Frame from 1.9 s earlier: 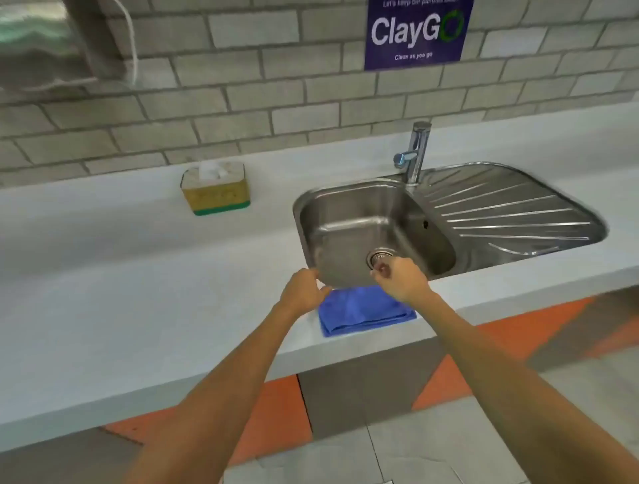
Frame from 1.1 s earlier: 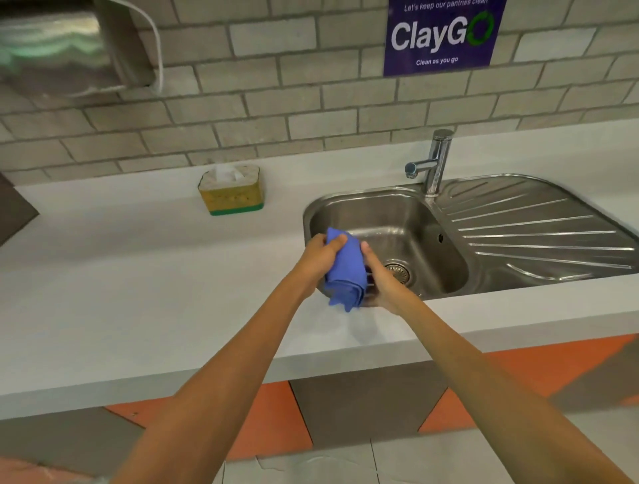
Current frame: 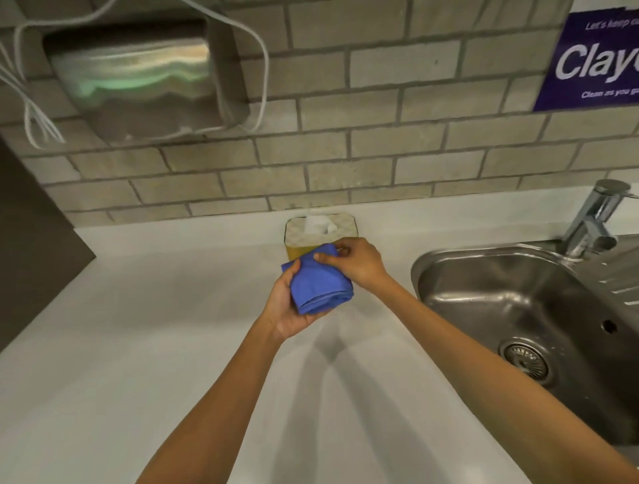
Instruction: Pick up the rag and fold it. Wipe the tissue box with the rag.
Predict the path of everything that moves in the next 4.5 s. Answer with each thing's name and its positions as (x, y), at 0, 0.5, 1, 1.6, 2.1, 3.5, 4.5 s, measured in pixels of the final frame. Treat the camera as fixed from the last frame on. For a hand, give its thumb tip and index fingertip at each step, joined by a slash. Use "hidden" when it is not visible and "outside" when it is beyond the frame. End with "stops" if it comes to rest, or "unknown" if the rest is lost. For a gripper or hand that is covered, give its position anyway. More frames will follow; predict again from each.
blue rag: (319, 282) (269, 260) (280, 252) (270, 284) (267, 279) (277, 270) (295, 268)
yellow and green tissue box: (321, 236) (321, 236) (322, 244) (321, 285) (320, 288) (324, 283) (322, 283)
left hand: (300, 262)/(325, 270) (263, 245)/(269, 253) (287, 243)/(284, 249) (275, 261)/(272, 282) (278, 253)/(269, 280) (285, 271)/(266, 252) (314, 268)/(306, 255)
right hand: (313, 252)/(325, 257) (355, 235)/(363, 238) (348, 246)/(348, 246) (351, 263)/(363, 276) (352, 257)/(368, 254) (346, 256)/(352, 262) (341, 258)/(353, 263)

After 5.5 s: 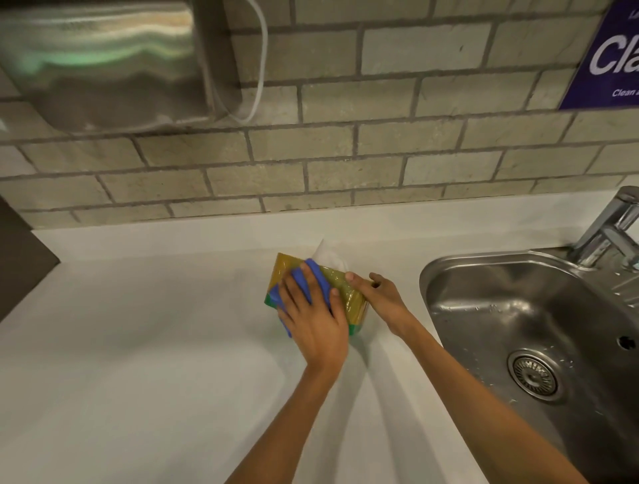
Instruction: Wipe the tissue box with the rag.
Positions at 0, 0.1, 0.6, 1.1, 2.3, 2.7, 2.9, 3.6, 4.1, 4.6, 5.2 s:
blue rag: (302, 290) (325, 301) (309, 299) (294, 325) (278, 320) (283, 321) (276, 316) (272, 283) (294, 289) (311, 304) (299, 288)
yellow and green tissue box: (318, 292) (319, 288) (318, 285) (315, 289) (328, 296) (331, 301) (334, 312) (336, 304) (338, 303) (332, 300) (328, 296)
left hand: (331, 285)/(308, 272) (358, 300)/(336, 285) (318, 293)/(286, 286) (310, 300)/(289, 303) (283, 293)/(279, 293) (285, 290)/(286, 289) (282, 279)/(283, 295) (285, 269)/(282, 275) (326, 297)/(313, 275) (337, 323)/(337, 291) (322, 296)/(311, 272)
right hand: (345, 274)/(368, 273) (348, 270)/(371, 271) (324, 286)/(369, 261) (330, 301)/(360, 271) (367, 286)/(365, 276) (370, 282)/(366, 279) (373, 283)/(373, 284) (364, 274)/(353, 284) (363, 274)/(350, 285) (363, 276)/(353, 287) (357, 277)/(351, 286)

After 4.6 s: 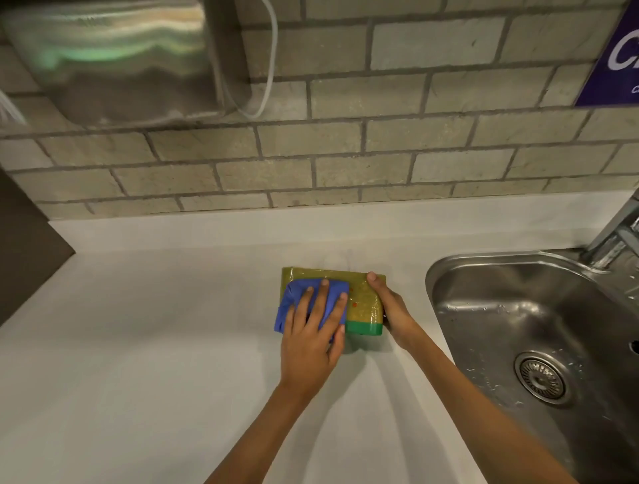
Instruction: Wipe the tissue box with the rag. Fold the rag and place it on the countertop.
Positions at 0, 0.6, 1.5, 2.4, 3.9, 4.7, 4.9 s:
blue rag: (313, 302) (302, 287) (331, 293) (316, 309) (290, 365) (451, 407) (518, 448)
yellow and green tissue box: (333, 299) (329, 294) (324, 289) (328, 284) (312, 301) stops
left hand: (338, 322)/(338, 290) (324, 295)/(313, 270) (369, 301)/(352, 286) (336, 306)/(302, 287) (269, 336)/(287, 341) (385, 360)/(398, 363) (449, 427)/(445, 409)
right hand: (365, 276)/(355, 287) (360, 276)/(353, 285) (359, 272)/(346, 287) (331, 290)/(364, 271) (310, 365)/(331, 328) (483, 379)/(467, 371) (556, 426)/(537, 406)

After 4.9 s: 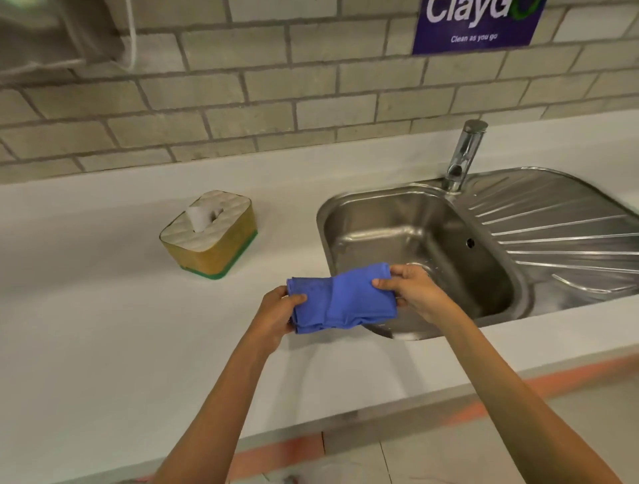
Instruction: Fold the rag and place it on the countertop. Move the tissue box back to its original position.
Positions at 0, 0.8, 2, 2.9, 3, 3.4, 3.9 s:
blue rag: (341, 298) (414, 360) (404, 347) hidden hidden hidden hidden
yellow and green tissue box: (210, 234) (210, 234) (210, 233) (224, 194) (224, 192) stops
left hand: (303, 299)/(306, 291) (368, 354)/(349, 326) (187, 242)/(191, 247) (183, 182)/(190, 189) (184, 179)/(189, 186) (184, 174)/(189, 183) (183, 172)/(181, 184)
right hand: (371, 283)/(367, 277) (444, 340)/(442, 312) (252, 198)/(264, 198) (256, 187)/(256, 185) (256, 185)/(256, 182) (256, 182)/(256, 180) (255, 181)/(263, 177)

